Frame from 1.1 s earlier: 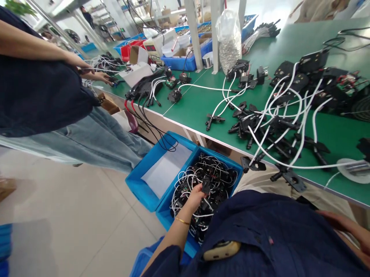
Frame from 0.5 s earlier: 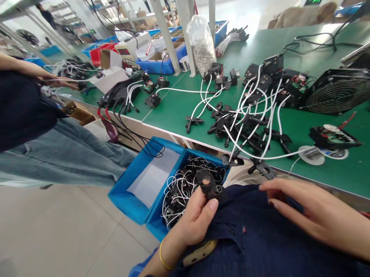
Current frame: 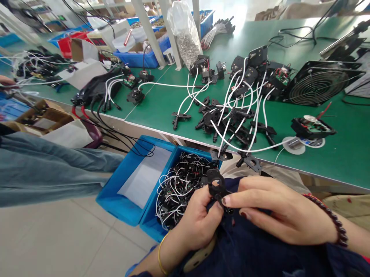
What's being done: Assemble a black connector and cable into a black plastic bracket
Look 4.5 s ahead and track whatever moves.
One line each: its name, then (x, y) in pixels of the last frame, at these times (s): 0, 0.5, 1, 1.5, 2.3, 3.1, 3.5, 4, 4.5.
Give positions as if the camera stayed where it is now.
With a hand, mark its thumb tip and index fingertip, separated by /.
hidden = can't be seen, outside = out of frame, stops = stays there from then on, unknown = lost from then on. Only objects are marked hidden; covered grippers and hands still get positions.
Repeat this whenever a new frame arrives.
black plastic bracket with connector and white cable: (217, 189) (223, 197) (224, 198) (224, 198) (221, 196) (224, 197) stops
left hand: (227, 198)/(232, 207) (227, 205)/(226, 221) (228, 207)/(229, 223) (231, 208)/(230, 224) (237, 206)/(229, 224) (232, 209)/(230, 224) stops
right hand: (246, 209)/(225, 208) (247, 212)/(238, 208) (245, 210)/(231, 205) (246, 209)/(225, 203) (244, 210)/(223, 204) (249, 199)/(236, 199) (248, 194)/(228, 184) (246, 194)/(225, 182) (247, 192)/(227, 179)

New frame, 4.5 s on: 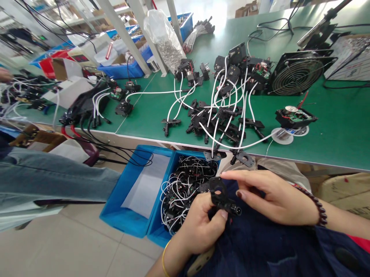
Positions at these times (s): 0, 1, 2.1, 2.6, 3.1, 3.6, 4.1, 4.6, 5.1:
black plastic bracket with connector and white cable: (220, 196) (220, 195) (232, 211) (230, 212) (232, 212) (224, 199) (218, 186) (219, 189) (152, 183)
left hand: (227, 209)/(228, 222) (232, 202)/(229, 217) (220, 198)/(221, 198) (219, 199)/(220, 199) (219, 198)/(221, 198) (225, 197)/(222, 201) (230, 196)/(222, 210) (232, 199)/(224, 210) (159, 187)/(164, 198)
right hand: (239, 190)/(219, 179) (230, 200)/(221, 193) (240, 203)/(236, 213) (238, 204)/(235, 215) (240, 204)/(236, 215) (239, 198)/(223, 189) (236, 195)/(220, 188) (238, 197)/(223, 190) (251, 187)/(246, 180)

